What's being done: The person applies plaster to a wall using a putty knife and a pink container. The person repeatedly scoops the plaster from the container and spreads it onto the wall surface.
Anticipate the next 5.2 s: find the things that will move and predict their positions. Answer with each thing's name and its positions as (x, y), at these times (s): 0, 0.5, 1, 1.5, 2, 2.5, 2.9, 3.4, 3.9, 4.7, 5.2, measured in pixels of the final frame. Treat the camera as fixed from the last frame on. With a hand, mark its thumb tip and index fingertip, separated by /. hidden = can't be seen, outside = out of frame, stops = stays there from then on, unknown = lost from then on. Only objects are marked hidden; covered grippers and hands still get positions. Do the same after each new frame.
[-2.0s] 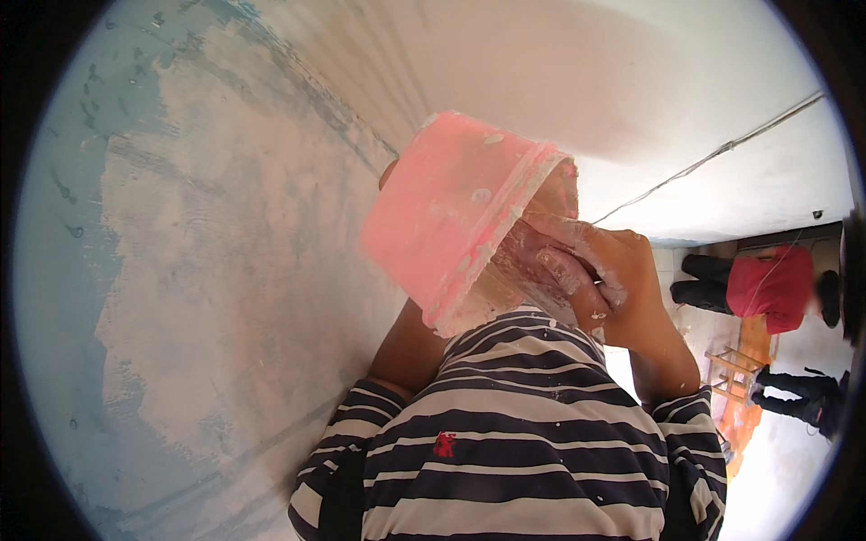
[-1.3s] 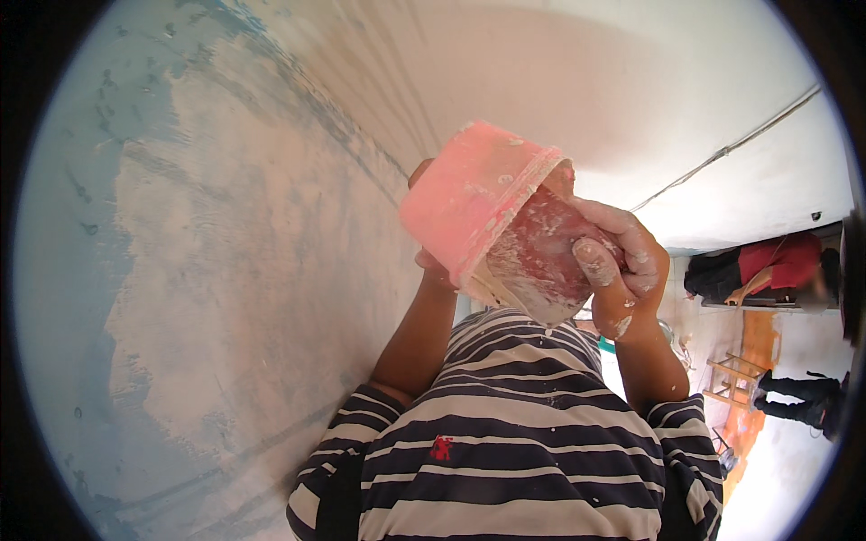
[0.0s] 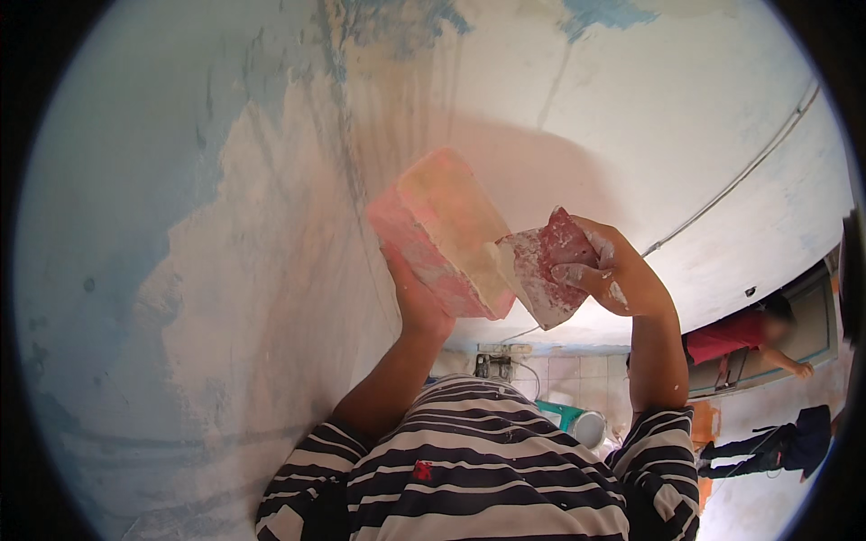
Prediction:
pink plastic container: (441, 235) (427, 239) (429, 240) (435, 242) (433, 240) (439, 244) (440, 242) (442, 249) (452, 252) (455, 256) (459, 269)
red putty knife: (547, 266) (545, 283) (554, 297) (576, 243) outside outside outside outside outside (557, 110) (536, 108)
left hand: (379, 248)/(413, 216) (364, 257)/(396, 223) (366, 255)/(393, 224) (374, 252)/(402, 221) (388, 228)/(422, 206) (385, 241)/(420, 214) (387, 234)/(426, 206) (391, 248)/(428, 225) (400, 249)/(438, 229) (403, 250)/(438, 232) (409, 260)/(442, 244)
right hand: (568, 274)/(549, 235) (568, 284)/(549, 255) (580, 297)/(561, 274) (597, 254)/(595, 234) (676, 32)/outside (583, 6)/outside (614, 2)/outside (601, 11)/outside (611, 19)/outside (571, 137)/(552, 101) (551, 135)/(537, 96)

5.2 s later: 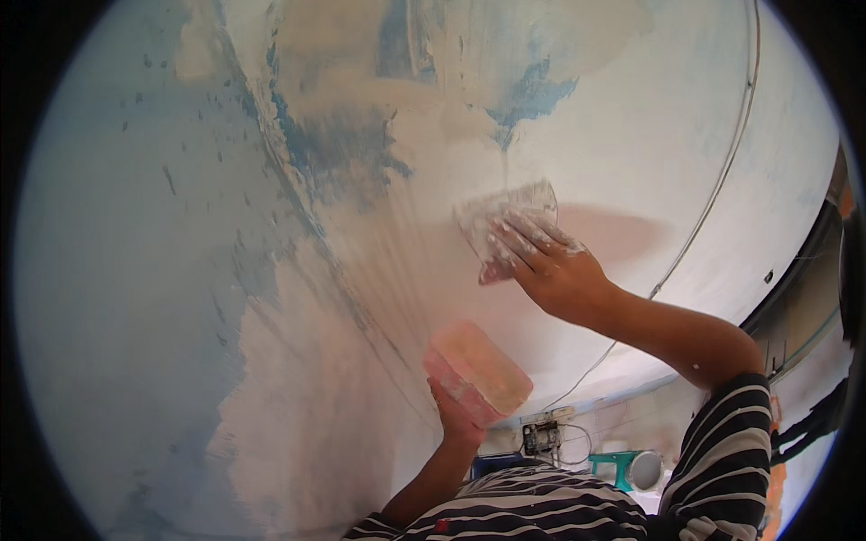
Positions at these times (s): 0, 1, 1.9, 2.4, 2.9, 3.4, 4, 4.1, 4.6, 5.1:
pink plastic container: (476, 375) (477, 393) (469, 390) (473, 390) (467, 386) (469, 384) (460, 387) (464, 386) (472, 389) (470, 392)
red putty knife: (505, 227) (458, 219) (540, 109) (540, 108) (546, 63) (526, 33) (423, 168) (388, 216) (379, 240) (366, 215)
right hand: (525, 247)/(502, 218) (492, 232)/(443, 208) (557, 153)/(531, 118) (547, 156)/(524, 118) (573, 132)/(534, 86) (533, 120)/(495, 75) (457, 205)/(420, 176) (451, 220)/(398, 197) (422, 246)/(384, 220) (410, 229)/(372, 206)

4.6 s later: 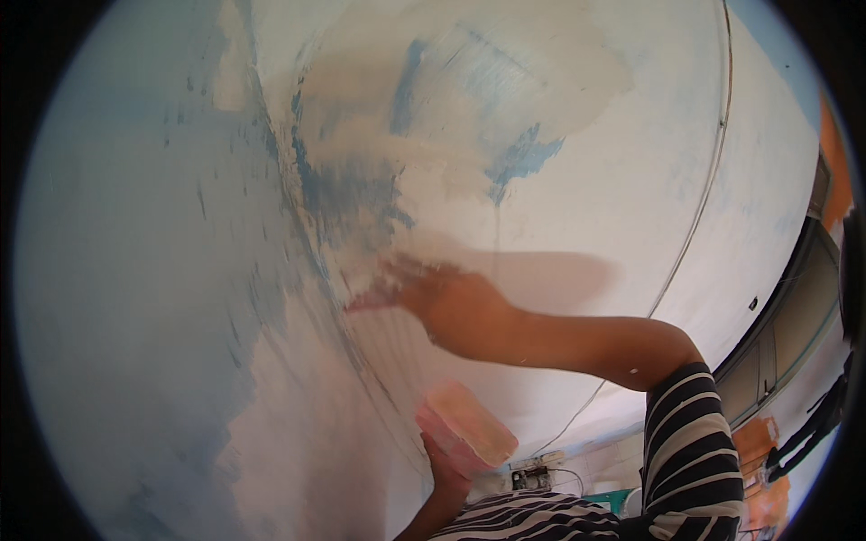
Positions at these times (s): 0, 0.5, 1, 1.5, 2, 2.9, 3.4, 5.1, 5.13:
pink plastic container: (465, 429) (464, 431) (467, 432) (464, 429) (464, 434) (472, 434) (468, 435) (477, 356) (479, 356)
red putty knife: (386, 284) (374, 261) (362, 277) (378, 291) (439, 298) (457, 287) (461, 289) (565, 376) (563, 379)
left hand: (423, 427)/(451, 404) (420, 426)/(450, 402) (422, 431)/(452, 405) (421, 425)/(448, 405) (423, 428)/(451, 408) (432, 422)/(459, 403) (427, 425)/(455, 406) (429, 362)/(441, 331) (432, 361)/(444, 332)
right hand: (424, 291)/(391, 266) (413, 276)/(380, 253) (413, 277)/(377, 255) (432, 297)/(394, 277) (483, 313)/(451, 298) (486, 307)/(461, 284) (516, 305)/(488, 279) (584, 367)/(578, 355) (581, 368)/(574, 357)

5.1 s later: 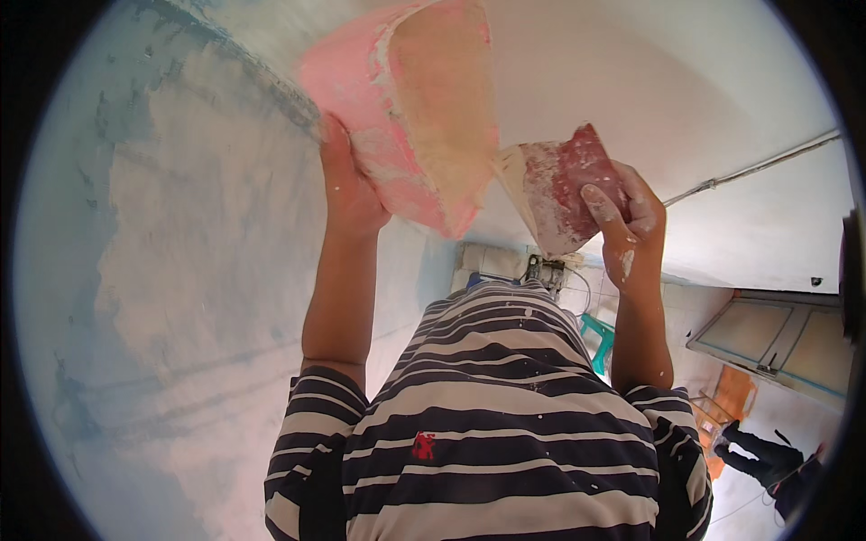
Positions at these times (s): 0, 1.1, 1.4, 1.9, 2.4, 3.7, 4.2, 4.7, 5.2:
pink plastic container: (411, 114) (420, 213) (434, 207) (422, 226) (418, 227) stops
red putty knife: (560, 188) (666, 64) hidden hidden hidden hidden hidden hidden hidden
left hand: (313, 122)/(364, 75) (369, 194)/(408, 169) (384, 189)/(430, 171) (379, 203)/(428, 188) (373, 198)/(422, 183) (375, 199)/(421, 187) (369, 199)/(421, 186) (361, 201)/(413, 184) (370, 200)/(418, 186)
right hand: (594, 185)/(592, 162) (697, 83)/(701, 50) unknown

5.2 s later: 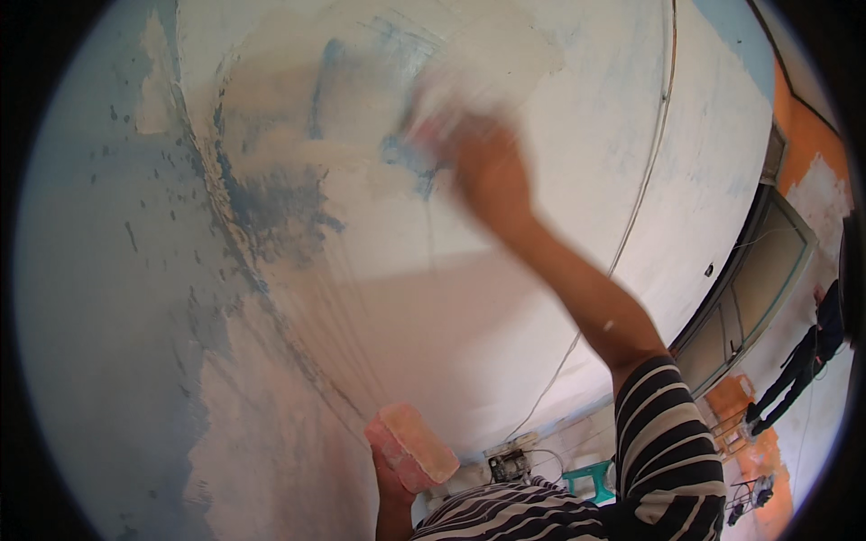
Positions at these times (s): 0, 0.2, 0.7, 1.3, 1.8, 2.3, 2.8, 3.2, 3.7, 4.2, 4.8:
red putty knife: (444, 115) (380, 273) (376, 308) (502, 169) (517, 152) (513, 134) (498, 138) (470, 218) (479, 245) (458, 292) (532, 195)
right hand: (446, 187)/(415, 161) (400, 281)/(361, 273) (403, 310)/(365, 297) (496, 228)/(481, 198) (485, 221)/(479, 196) (479, 234)/(468, 201) (468, 228)/(456, 194) (473, 269)/(451, 241) (492, 266)/(465, 246) (475, 308)/(450, 287) (530, 230)/(515, 202)

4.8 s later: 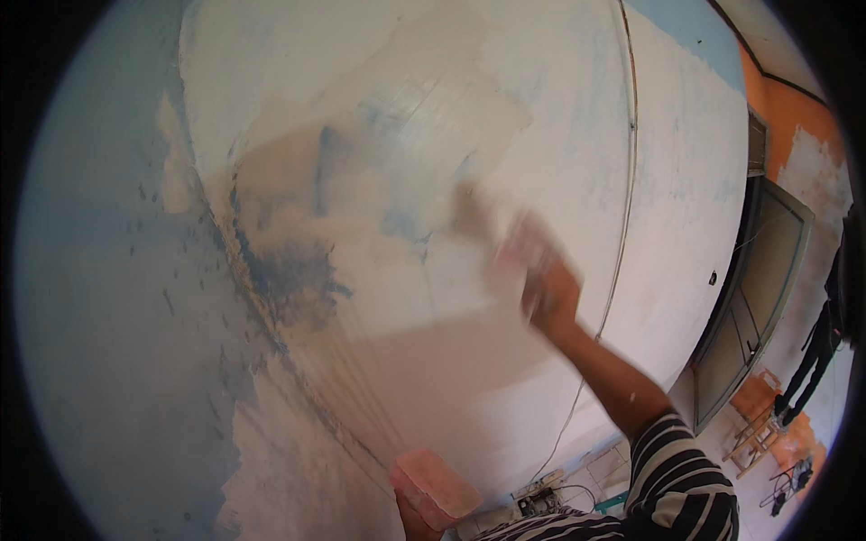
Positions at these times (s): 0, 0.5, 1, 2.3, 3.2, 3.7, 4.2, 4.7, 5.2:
pink plastic container: (434, 488) (442, 491) (433, 492) (437, 493) (443, 495) (447, 496) (439, 451) (424, 427) (435, 440)
red putty knife: (522, 243) (491, 278) (454, 323) (486, 224) (508, 209) (512, 288) (515, 391) (538, 429) (517, 410)
left hand: (395, 475)/(428, 470) (403, 478)/(432, 469) (393, 484)/(420, 470) (398, 482)/(426, 466) (403, 485)/(432, 468) (407, 486)/(434, 467) (399, 469)/(420, 441) (369, 464)/(382, 421) (378, 428)/(379, 402)
right hand: (525, 276)/(508, 252) (502, 294)/(482, 267) (469, 329)/(440, 315) (494, 281)/(472, 260) (512, 272)/(497, 239) (538, 320)/(528, 302) (552, 404)/(540, 391) (566, 431)/(554, 424) (540, 400)/(530, 380)

